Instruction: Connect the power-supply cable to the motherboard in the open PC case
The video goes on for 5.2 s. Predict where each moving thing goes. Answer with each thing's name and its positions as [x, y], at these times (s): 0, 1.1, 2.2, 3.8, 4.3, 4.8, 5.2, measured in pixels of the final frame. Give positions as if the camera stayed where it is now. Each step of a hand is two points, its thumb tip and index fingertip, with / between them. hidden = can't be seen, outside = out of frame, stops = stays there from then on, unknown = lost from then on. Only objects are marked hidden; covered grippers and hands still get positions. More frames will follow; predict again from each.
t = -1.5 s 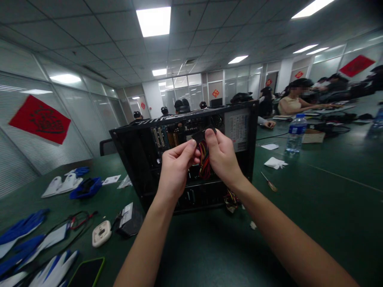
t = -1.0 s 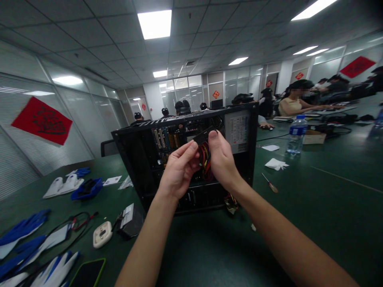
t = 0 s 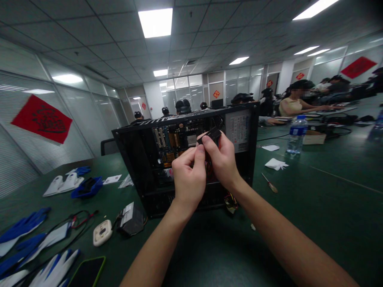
multicolored power cable with black connector: [208, 141] [201, 141] [195, 166] [191, 171] [194, 172] stops
left hand: [205, 146]/[212, 165] [200, 152]/[204, 157] [192, 168]/[189, 173] stops
right hand: [204, 136]/[202, 143] [202, 138]/[200, 142] [197, 160]/[201, 166] [195, 162]/[193, 167] unknown

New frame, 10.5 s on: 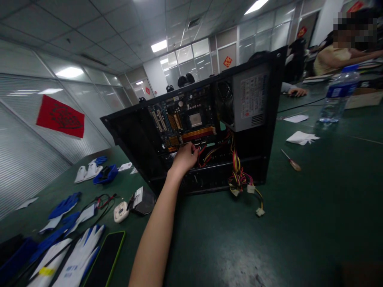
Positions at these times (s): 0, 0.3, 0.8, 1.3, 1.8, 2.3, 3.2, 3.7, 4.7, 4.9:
multicolored power cable with black connector: [199, 152] [201, 154] [202, 153] [202, 153] [207, 155] [196, 149] [203, 152] [184, 155] [195, 142] [192, 138]
left hand: [197, 150]/[195, 153] [200, 151]/[196, 154] [202, 153]/[197, 156] [203, 158]/[200, 162] [206, 156]/[202, 163] [196, 139]/[196, 149] [207, 154]/[200, 159] [190, 166]/[194, 158] [207, 134]/[210, 137] [199, 131]/[203, 136]

